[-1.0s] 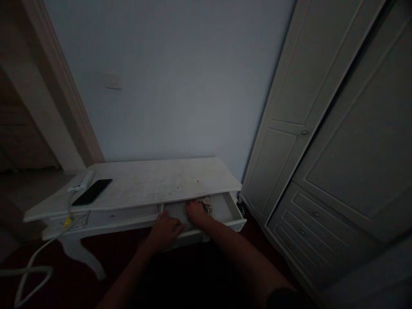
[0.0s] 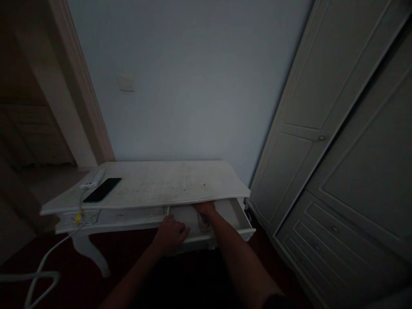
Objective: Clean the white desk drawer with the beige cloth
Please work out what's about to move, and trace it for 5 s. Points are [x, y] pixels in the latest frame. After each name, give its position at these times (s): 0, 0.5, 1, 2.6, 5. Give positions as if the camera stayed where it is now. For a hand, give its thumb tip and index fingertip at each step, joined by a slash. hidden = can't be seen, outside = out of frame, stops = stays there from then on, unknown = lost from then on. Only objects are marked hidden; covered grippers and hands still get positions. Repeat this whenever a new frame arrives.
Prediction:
beige cloth: [192, 214] [185, 219] [213, 211] hidden hidden

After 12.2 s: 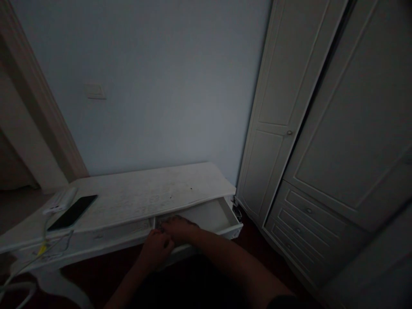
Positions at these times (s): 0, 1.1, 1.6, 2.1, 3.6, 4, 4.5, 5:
beige cloth: hidden [188, 225] [171, 232] [191, 230] hidden [198, 224] [201, 216] [179, 221]
right hand: [165, 243]/[160, 226] [181, 214]/[183, 203] [171, 243]/[162, 234] [197, 240]/[188, 233] unknown

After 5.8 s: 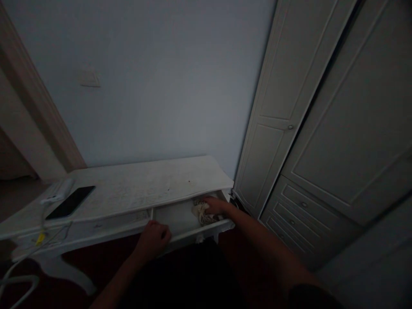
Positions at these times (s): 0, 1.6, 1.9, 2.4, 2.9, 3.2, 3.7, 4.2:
beige cloth: [203, 211] [185, 212] [187, 213] [201, 207] [212, 201] [183, 209] [186, 210] [204, 207]
right hand: [206, 213]/[199, 202] [170, 234]/[168, 238] [186, 229]/[176, 235] unknown

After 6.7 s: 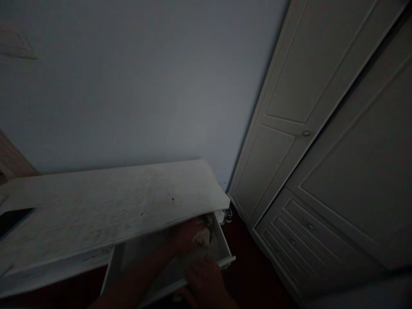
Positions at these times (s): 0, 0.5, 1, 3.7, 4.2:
beige cloth: [202, 234] [171, 245] [171, 245] [168, 247] hidden
left hand: [198, 242]/[206, 227] [153, 262]/[170, 237] [156, 265]/[170, 233] [155, 275]/[169, 239] unknown
right hand: [176, 295]/[185, 280] [180, 276]/[189, 276] [181, 285]/[190, 274] [170, 289]/[187, 272] [170, 290]/[189, 274]

